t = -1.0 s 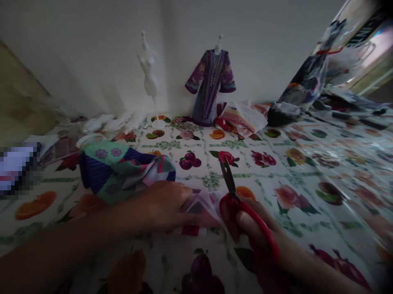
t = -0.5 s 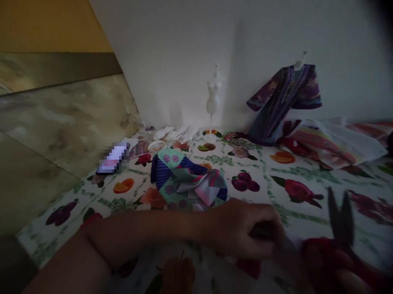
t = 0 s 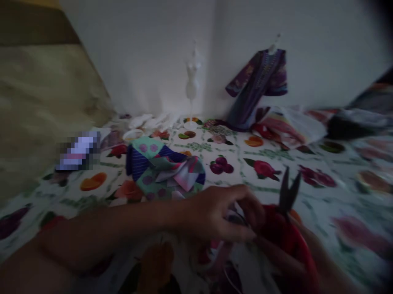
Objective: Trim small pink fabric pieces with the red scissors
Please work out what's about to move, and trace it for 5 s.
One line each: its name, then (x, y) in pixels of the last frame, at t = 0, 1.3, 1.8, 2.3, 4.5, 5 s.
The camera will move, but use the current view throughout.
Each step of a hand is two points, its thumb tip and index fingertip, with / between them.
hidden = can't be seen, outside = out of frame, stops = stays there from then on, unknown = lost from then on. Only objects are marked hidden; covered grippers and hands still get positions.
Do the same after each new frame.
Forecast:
red-handled scissors: (285, 222) (309, 225) (271, 245) (276, 238) (276, 242) (276, 243)
pink and white printed fabric piece: (224, 245) (220, 218) (214, 200) (213, 198) (216, 215) (216, 214)
left hand: (265, 248)/(262, 221) (247, 192)/(234, 203) (244, 179)/(233, 182) (240, 183)/(232, 186) (248, 190)/(236, 203) unknown
right hand: (254, 232)/(258, 226) (280, 226)/(275, 227) (257, 255)/(273, 266) (263, 248)/(271, 257) (259, 241)/(271, 261) (262, 242)/(271, 263)

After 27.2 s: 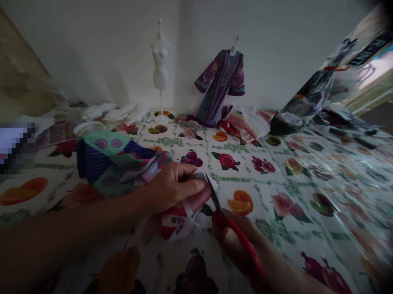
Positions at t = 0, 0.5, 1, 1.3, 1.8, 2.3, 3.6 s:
left hand: (209, 182)/(204, 194) (209, 180)/(193, 190) (211, 182)/(200, 193) (210, 183)/(199, 193) (211, 183)/(201, 193) (210, 181)/(194, 191) (210, 182)/(200, 193)

